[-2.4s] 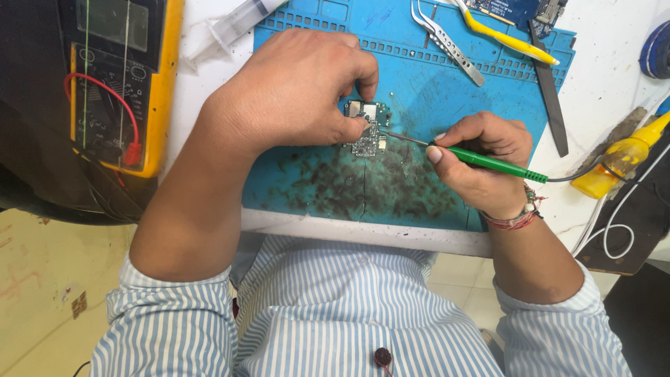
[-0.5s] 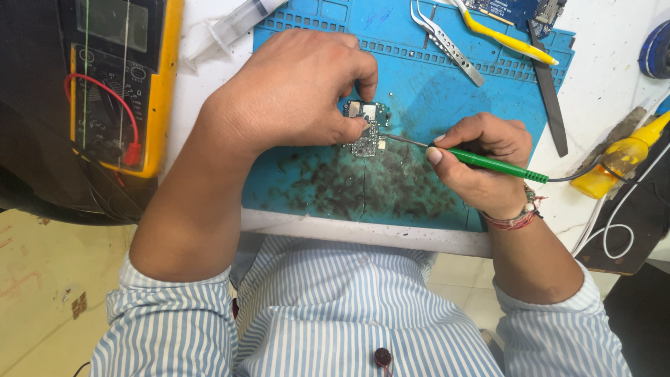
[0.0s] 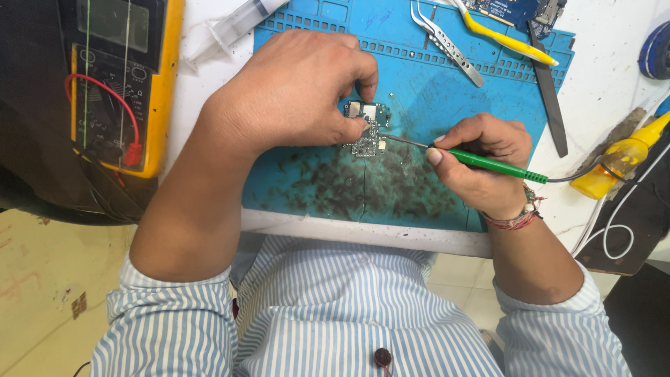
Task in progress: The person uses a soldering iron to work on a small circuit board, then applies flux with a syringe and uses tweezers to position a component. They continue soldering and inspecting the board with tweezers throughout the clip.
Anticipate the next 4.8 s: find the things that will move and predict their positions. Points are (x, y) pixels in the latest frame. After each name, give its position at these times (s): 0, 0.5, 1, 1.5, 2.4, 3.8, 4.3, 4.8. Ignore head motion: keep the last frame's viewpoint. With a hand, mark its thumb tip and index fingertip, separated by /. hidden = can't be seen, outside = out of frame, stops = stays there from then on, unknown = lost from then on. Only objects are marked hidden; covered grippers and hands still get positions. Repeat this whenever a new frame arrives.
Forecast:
green-handled soldering iron: (467, 158) (465, 158) (495, 141) (463, 191) outside hidden hidden hidden
curved metal tweezers: (448, 47) (448, 47) (448, 47) (448, 47) (448, 47) (538, 35) (467, 89) (457, 100)
right hand: (434, 151)/(445, 146) (433, 151)/(444, 147) (463, 122)/(473, 124) (448, 186)/(445, 175) outside (506, 35)/(494, 23) (431, 96)/(434, 81) (423, 105)/(425, 93)

